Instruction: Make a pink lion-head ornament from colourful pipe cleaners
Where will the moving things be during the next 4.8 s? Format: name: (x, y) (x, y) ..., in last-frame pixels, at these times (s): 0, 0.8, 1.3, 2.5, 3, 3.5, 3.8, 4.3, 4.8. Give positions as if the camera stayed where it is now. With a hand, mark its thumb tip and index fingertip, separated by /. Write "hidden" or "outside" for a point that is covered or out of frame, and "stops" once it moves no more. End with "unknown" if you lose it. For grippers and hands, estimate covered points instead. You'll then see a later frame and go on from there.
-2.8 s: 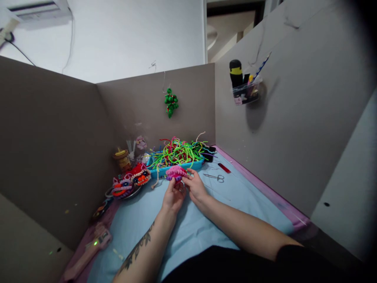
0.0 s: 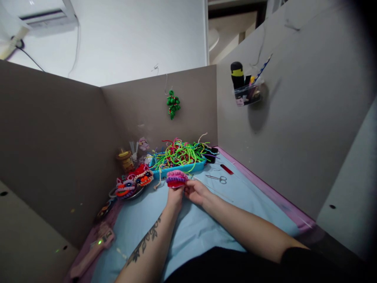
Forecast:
left hand: (187, 184)/(184, 180) (185, 187)/(184, 184) (187, 185)/(186, 183) (180, 180)/(182, 180) (179, 182)/(176, 180) (182, 181)/(178, 179) stops
right hand: (185, 185)/(186, 181) (184, 186)/(186, 179) (185, 185)/(188, 178) (187, 178)/(192, 173) (185, 178)/(189, 170) (187, 177)/(192, 169) (188, 178)/(191, 170) stops

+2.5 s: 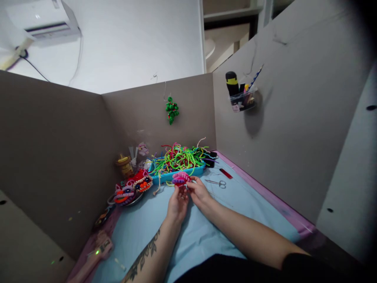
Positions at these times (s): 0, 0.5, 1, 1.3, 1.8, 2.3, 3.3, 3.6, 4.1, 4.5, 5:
pink pipe-cleaner lion head: (181, 180) (178, 180) (179, 179) (179, 179) (181, 179) (181, 179) (182, 180) (184, 180) (185, 186) (184, 192) (185, 191)
right hand: (187, 184)/(191, 178) (185, 183)/(189, 175) (186, 182)/(192, 174) (187, 183)/(190, 175) (190, 185)/(192, 175) (189, 185)/(192, 176) (185, 184)/(190, 172) (187, 182)/(191, 172) (187, 184)/(186, 175) (185, 191)/(181, 185) (186, 190)/(183, 188)

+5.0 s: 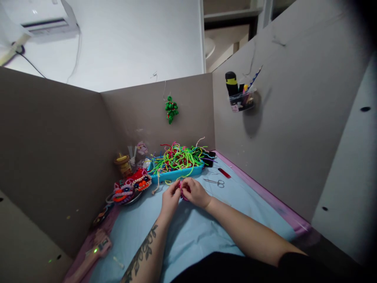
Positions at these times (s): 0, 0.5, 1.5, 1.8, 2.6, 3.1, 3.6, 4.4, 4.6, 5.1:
pink pipe-cleaner lion head: (184, 190) (184, 192) (184, 194) (183, 195) (183, 191) (179, 184) (177, 184) (182, 183) (182, 181) (174, 178)
left hand: (182, 190)/(181, 181) (182, 191)/(183, 183) (182, 189)/(183, 184) (182, 192)/(183, 186) (177, 183)/(178, 180) (184, 189)/(179, 177) (184, 190)/(175, 176) (183, 186)/(179, 182) (183, 186)/(187, 186) (177, 185)/(172, 182)
right hand: (185, 189)/(182, 186) (185, 191)/(181, 186) (183, 192)/(180, 185) (183, 194)/(180, 190) (186, 183)/(187, 182) (182, 184)/(187, 182) (182, 185)/(189, 181) (187, 179)/(193, 179) (188, 178)/(193, 179) (183, 181)/(188, 183)

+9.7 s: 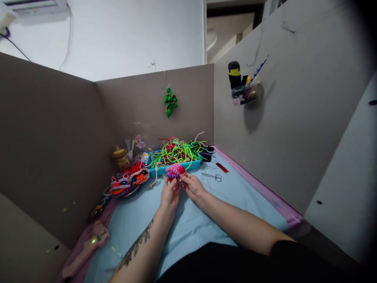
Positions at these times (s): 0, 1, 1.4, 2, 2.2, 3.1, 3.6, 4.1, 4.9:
left hand: (177, 178)/(172, 175) (176, 178)/(171, 175) (177, 178)/(171, 175) (178, 179)/(172, 175) (179, 179)/(172, 176) (177, 179)/(168, 170) (174, 178)/(166, 169) (180, 180)/(177, 174) (179, 180)/(180, 178)
right hand: (181, 175)/(182, 175) (181, 175)/(181, 176) (180, 177)/(180, 177) (180, 177)/(181, 179) (181, 176)/(181, 178) (183, 171)/(182, 174) (184, 174)/(184, 176) (186, 169)/(184, 166) (185, 172)/(182, 169)

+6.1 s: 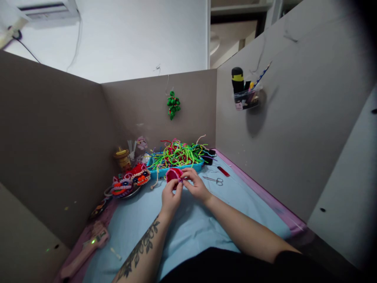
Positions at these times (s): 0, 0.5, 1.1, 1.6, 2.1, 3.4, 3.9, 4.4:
left hand: (183, 185)/(183, 182) (181, 184)/(182, 183) (169, 178)/(172, 175) (176, 180)/(174, 178) (180, 184)/(176, 178) stops
right hand: (183, 181)/(180, 178) (182, 182)/(180, 180) (183, 176)/(182, 171) (186, 176)/(185, 170) (185, 179)/(183, 178) (182, 182)/(180, 180) (187, 178)/(183, 175) (182, 189)/(179, 172)

